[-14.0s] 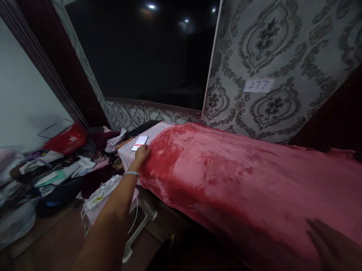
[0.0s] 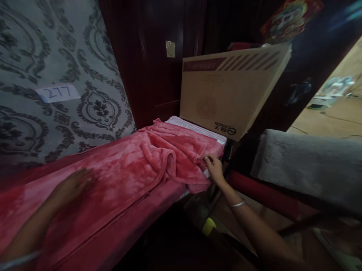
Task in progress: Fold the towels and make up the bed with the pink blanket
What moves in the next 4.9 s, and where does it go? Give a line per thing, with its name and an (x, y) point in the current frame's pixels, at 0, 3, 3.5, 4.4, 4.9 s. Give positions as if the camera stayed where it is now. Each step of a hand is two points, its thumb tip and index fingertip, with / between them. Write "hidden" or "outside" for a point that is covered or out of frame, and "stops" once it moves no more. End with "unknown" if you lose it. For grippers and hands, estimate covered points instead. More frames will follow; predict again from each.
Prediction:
pink fleece blanket: (110, 184) (130, 170) (130, 174) stops
left hand: (87, 178)/(89, 172) (115, 173)/(113, 168) stops
right hand: (203, 156)/(203, 160) (195, 119)/(194, 116) (198, 130)/(200, 131) (203, 132)/(204, 129) (210, 128)/(211, 127)

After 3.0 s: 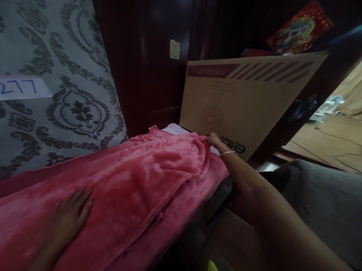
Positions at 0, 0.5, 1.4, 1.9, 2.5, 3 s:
right hand: (199, 132)/(198, 128) (202, 144)/(203, 146) (206, 147)/(208, 143) (215, 143)/(216, 142) (222, 145)/(223, 146) (221, 150)/(223, 151)

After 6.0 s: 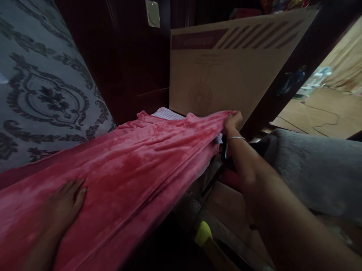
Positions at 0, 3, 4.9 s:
pink fleece blanket: (110, 181) (125, 162) (124, 165)
left hand: (83, 187)/(83, 179) (181, 169)/(187, 162) (185, 167)/(191, 163)
right hand: (231, 116)/(230, 115) (183, 119)/(184, 121) (184, 115)/(183, 115)

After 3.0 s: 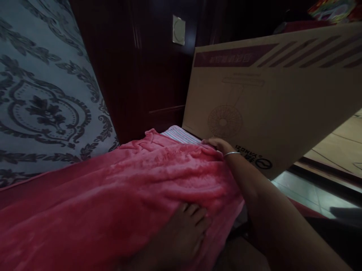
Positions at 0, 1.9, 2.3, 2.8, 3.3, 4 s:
pink fleece blanket: (119, 207) (118, 205) (128, 196) (133, 200) (126, 210) (163, 186)
left hand: (201, 235)/(211, 221) (210, 239)/(220, 229) (207, 240)/(217, 220) (209, 247)/(217, 224) (202, 236)/(208, 213) (186, 133)/(182, 137)
right hand: (202, 144)/(203, 146) (201, 137)/(200, 136) (215, 151)/(218, 151) (238, 157)/(239, 158) (221, 167)/(223, 160) (220, 166)/(222, 158)

